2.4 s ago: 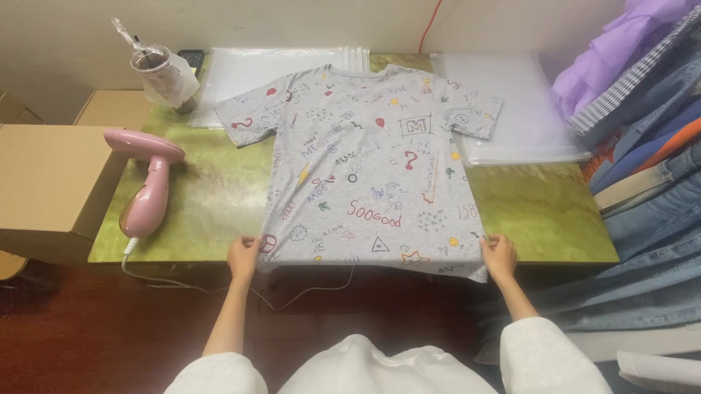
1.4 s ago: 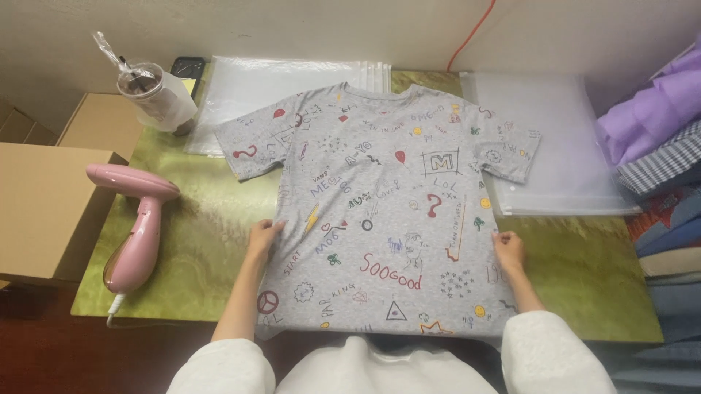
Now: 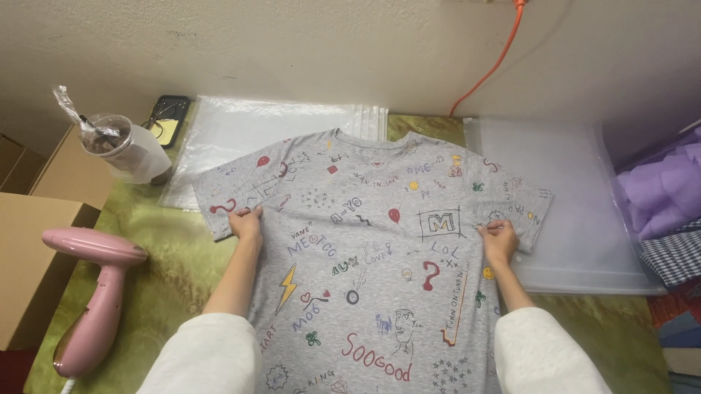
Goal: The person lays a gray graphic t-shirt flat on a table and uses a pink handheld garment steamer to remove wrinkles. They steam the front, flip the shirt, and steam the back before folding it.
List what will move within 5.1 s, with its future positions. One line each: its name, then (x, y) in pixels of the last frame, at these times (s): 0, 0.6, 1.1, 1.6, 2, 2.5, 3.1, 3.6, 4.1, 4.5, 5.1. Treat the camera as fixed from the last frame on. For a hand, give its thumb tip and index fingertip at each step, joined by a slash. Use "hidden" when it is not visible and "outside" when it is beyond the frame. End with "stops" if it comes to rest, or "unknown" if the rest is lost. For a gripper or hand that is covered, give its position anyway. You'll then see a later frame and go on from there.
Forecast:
pink handheld garment steamer: (99, 301) (99, 301) (99, 301) (99, 301) (99, 301) (99, 301) (99, 301) (114, 283) (131, 284) (237, 337) outside
left hand: (261, 208)/(247, 212) (322, 193)/(317, 180) (325, 192)/(318, 178) (346, 159)/(337, 144) (344, 155)/(335, 140) (321, 161)/(311, 148) (221, 207)/(203, 201) (135, 310)/(91, 295) (131, 313)/(113, 303) outside/(231, 368) (342, 366)/(338, 347)
right hand: (479, 229)/(489, 227) (427, 210)/(435, 193) (429, 210)/(440, 191) (397, 172)/(407, 155) (460, 173)/(473, 165) (458, 190)/(467, 176) (427, 233)/(430, 215) (363, 268)/(359, 257) (300, 383)/(301, 367) outside/(252, 369) outside

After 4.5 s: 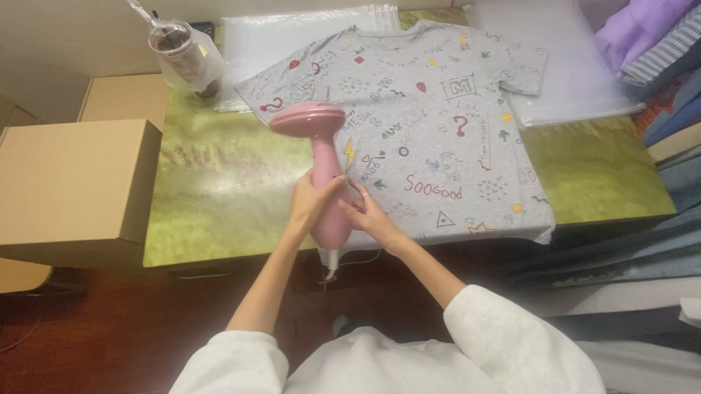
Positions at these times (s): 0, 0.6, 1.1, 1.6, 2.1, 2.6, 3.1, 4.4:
pink handheld garment steamer: (324, 175) (482, 218) (487, 238) (468, 188) (549, 237) (548, 234) (599, 244) (493, 121)
left hand: (352, 179)/(336, 174) (406, 198)/(398, 188) (415, 207)/(403, 191) (413, 209)/(398, 191) (431, 212)/(415, 191) (474, 234)/(450, 196) (473, 225)/(449, 195) (432, 104)/(426, 91)
right hand: (338, 203)/(349, 180) (505, 257)/(514, 221) (517, 272)/(518, 241) (480, 213)/(490, 193) (591, 270)/(576, 243) (593, 269)/(581, 238) (651, 283)/(633, 252) (512, 108)/(512, 100)

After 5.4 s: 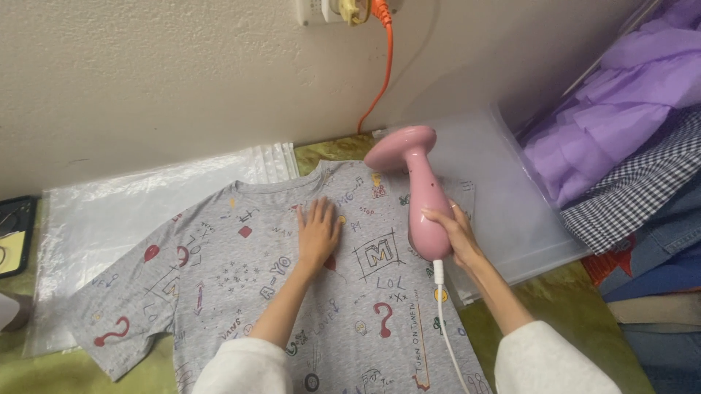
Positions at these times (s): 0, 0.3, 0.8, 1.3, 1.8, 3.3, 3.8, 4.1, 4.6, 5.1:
pink handheld garment steamer: (422, 192) (435, 196) (489, 235) (486, 201) (525, 236) (564, 316) (479, 334) (416, 289) (372, 226) (363, 233)
left hand: (340, 222)/(334, 204) (380, 187)/(378, 173) (387, 186)/(378, 171) (390, 186)/(380, 171) (391, 187)/(379, 171) (365, 223)/(356, 204) (329, 244)/(319, 223) (320, 243)/(313, 222) (312, 230)/(305, 211) (303, 229)/(300, 208)
right hand: (428, 215)/(437, 200) (427, 217)/(441, 198) (500, 259)/(498, 232) (491, 222)/(492, 203) (550, 262)/(549, 244) (591, 328)/(571, 321) (505, 334)/(490, 330) (419, 308)/(426, 284) (366, 249)/(376, 234) (359, 262)/(371, 252)

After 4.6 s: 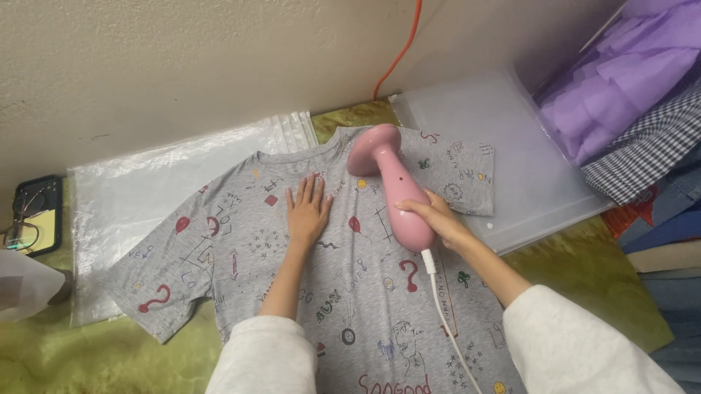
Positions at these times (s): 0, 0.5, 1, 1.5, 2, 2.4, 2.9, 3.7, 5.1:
pink handheld garment steamer: (396, 186) (388, 193) (411, 240) (429, 268) outside (538, 392) outside outside outside
left hand: (332, 197)/(324, 179) (323, 196)/(319, 177) (321, 193)/(317, 176) (360, 247)/(350, 226) (365, 253)/(352, 233) (420, 334)/(406, 309) (423, 348)/(409, 323) outside/(362, 375) (351, 356)/(349, 337)
right hand: (392, 207)/(399, 195) (387, 220)/(396, 213) (409, 269)/(412, 254) (426, 300)/(429, 286) outside outside outside outside outside

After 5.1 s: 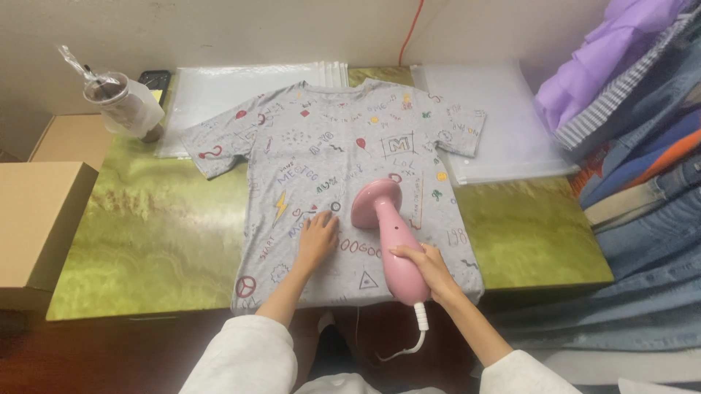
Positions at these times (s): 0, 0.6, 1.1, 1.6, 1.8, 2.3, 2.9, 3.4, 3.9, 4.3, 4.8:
pink handheld garment steamer: (393, 239) (378, 150) (374, 112) (361, 110) (343, 123) (330, 141) (330, 126) (328, 184) (345, 188) (341, 240) (370, 201)
left hand: (335, 233)/(337, 219) (321, 169)/(319, 155) (314, 148)/(313, 137) (329, 131)/(324, 132) (354, 113)/(356, 125) (342, 131)/(338, 144) (341, 117)/(337, 133) (344, 178)/(338, 191) (363, 183)/(353, 195) (359, 233)/(348, 242) (389, 195)/(377, 199)
right hand: (383, 251)/(391, 257) (367, 156)/(379, 171) (367, 116)/(376, 130) (354, 114)/(364, 126) (331, 132)/(346, 130) (375, 192)/(382, 181) (379, 202)/(385, 184) (409, 218)/(413, 203) (446, 246)/(445, 228) stops

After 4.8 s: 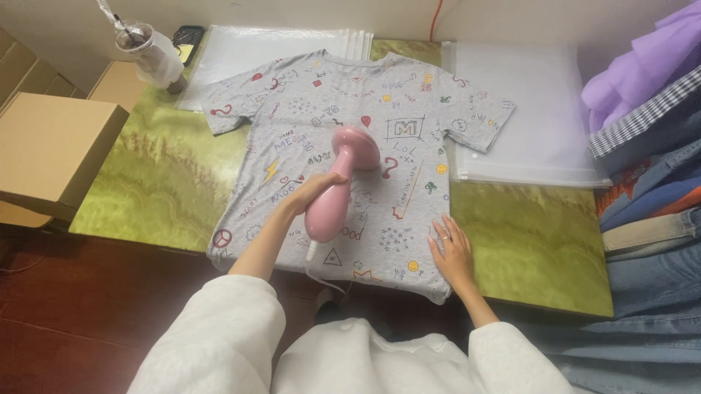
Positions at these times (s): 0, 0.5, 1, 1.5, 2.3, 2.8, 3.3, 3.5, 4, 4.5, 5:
pink handheld garment steamer: (337, 184) (278, 250) (309, 239) (240, 278) (250, 285) (247, 270) (263, 212) (278, 176) (279, 127) (294, 104) (303, 73)
left hand: (353, 181)/(350, 183) (285, 257)/(283, 249) (319, 245)/(320, 240) (258, 286)/(257, 276) (262, 295)/(266, 283) (263, 271)/(263, 262) (278, 205)/(282, 207) (291, 168)/(291, 173) (290, 116)/(295, 132) (303, 92)/(306, 111) (311, 59)/(316, 79)
right hand: (430, 241)/(434, 224) (432, 239)/(436, 223) (404, 236)/(417, 213) (384, 237)/(395, 212) (417, 240)/(423, 224) (359, 237)/(362, 214) (361, 221)/(364, 217) (362, 212)/(365, 212) (351, 158)/(351, 140) (346, 125)/(346, 113) (344, 124)/(344, 112)

